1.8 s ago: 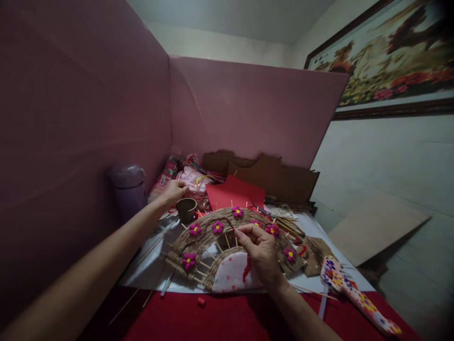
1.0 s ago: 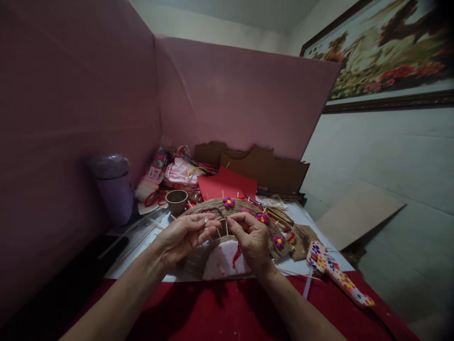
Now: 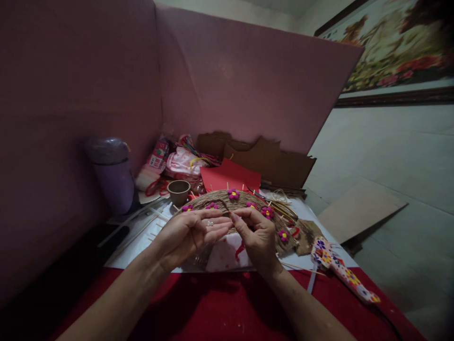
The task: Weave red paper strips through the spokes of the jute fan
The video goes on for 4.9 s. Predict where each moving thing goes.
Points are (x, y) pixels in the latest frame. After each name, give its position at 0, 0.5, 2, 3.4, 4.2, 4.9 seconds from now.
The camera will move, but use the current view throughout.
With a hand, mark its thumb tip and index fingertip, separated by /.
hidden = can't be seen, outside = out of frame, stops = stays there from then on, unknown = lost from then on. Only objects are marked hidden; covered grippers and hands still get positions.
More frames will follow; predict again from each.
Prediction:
red yarn strand: (240, 249) (240, 249) (238, 256) (236, 259) (236, 259) (238, 253)
left hand: (211, 234)/(221, 211) (214, 227)/(221, 211) (220, 223)/(224, 218) (223, 224)/(224, 222) (223, 225)/(219, 226) (217, 227)/(226, 217)
right hand: (233, 217)/(231, 219) (232, 217)/(232, 219) (226, 224)/(223, 226) (225, 228)/(223, 234) (225, 228)/(224, 235) (233, 221)/(231, 225)

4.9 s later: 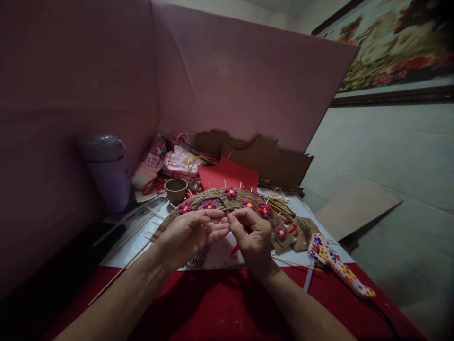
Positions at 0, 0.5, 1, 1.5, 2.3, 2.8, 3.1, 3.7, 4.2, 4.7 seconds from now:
left hand: (214, 225)/(223, 214) (217, 228)/(225, 210) (218, 224)/(225, 212) (217, 230)/(224, 212) (217, 224)/(222, 213) (210, 216)/(215, 206) (198, 205)/(201, 200) unknown

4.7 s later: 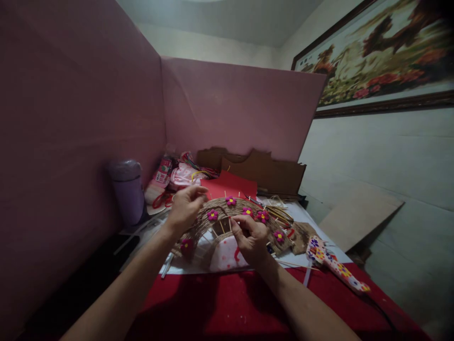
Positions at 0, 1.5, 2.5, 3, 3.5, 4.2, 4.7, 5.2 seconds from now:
red yarn strand: (237, 253) (227, 241) (215, 225) (221, 235) (217, 229) (214, 221) (217, 223) (226, 216)
left hand: (205, 197)/(207, 194) (221, 213)/(223, 215) (207, 204)/(204, 207) (222, 218)/(224, 222) (213, 208)/(210, 210) (214, 209)/(210, 213) (216, 210)/(211, 215) (218, 212)/(218, 218)
right hand: (232, 223)/(230, 223) (227, 219)/(226, 226) (219, 227)/(219, 237) (223, 225)/(216, 221) (220, 226)/(217, 234) (222, 226)/(220, 230) (226, 223)/(223, 227) (237, 211)/(236, 215)

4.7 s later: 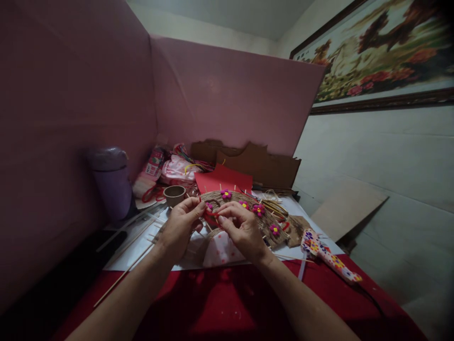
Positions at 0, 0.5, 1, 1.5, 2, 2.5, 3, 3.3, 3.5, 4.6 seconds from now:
red yarn strand: (211, 217) (221, 209) (229, 206) (229, 205) (242, 200) (235, 211) (237, 230) (230, 219) (224, 219) (239, 254)
left hand: (210, 203)/(205, 208) (212, 205)/(212, 211) (220, 217)/(218, 226) (217, 215)/(211, 221) (222, 219)/(215, 228) (226, 226)/(220, 235) (235, 244)/(226, 253) (230, 225)/(223, 233) (227, 222)/(220, 233) (207, 205)/(207, 224)
right hand: (221, 217)/(217, 221) (232, 204)/(231, 208) (241, 196)/(246, 203) (247, 195)/(246, 199) (256, 187)/(245, 197) (250, 193)/(248, 188) (245, 192)/(244, 183) (230, 208)/(226, 193) (224, 215)/(219, 198) (219, 218)/(220, 225)

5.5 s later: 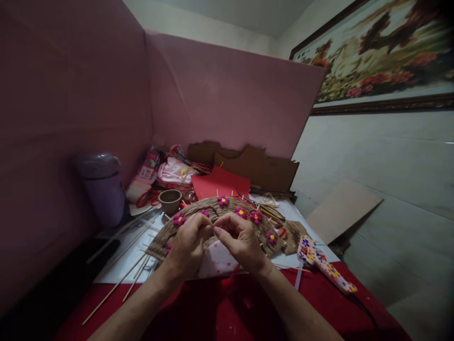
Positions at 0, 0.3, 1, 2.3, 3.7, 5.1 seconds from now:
red yarn strand: (233, 273) (235, 270) (234, 271) (232, 274) (232, 276) (222, 275)
left hand: (209, 227)/(211, 234) (208, 223)/(211, 223) (211, 226)/(211, 234) (211, 223)/(212, 227) (207, 217)/(206, 236) (209, 224)/(210, 228)

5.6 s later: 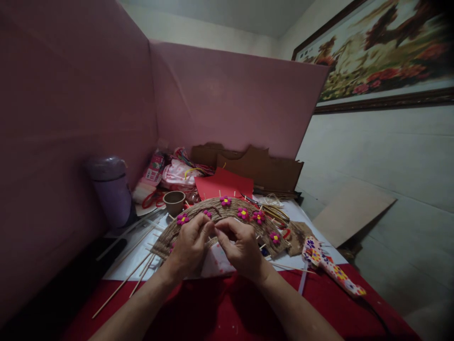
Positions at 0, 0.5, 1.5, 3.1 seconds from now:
red yarn strand: (224, 272) (223, 273) (228, 294) (241, 278)
small brown cup: (174, 202) (174, 202) (170, 192) (192, 252)
left hand: (213, 222)/(211, 234) (211, 227)/(213, 230) (165, 202)/(171, 204) (165, 280)/(189, 273)

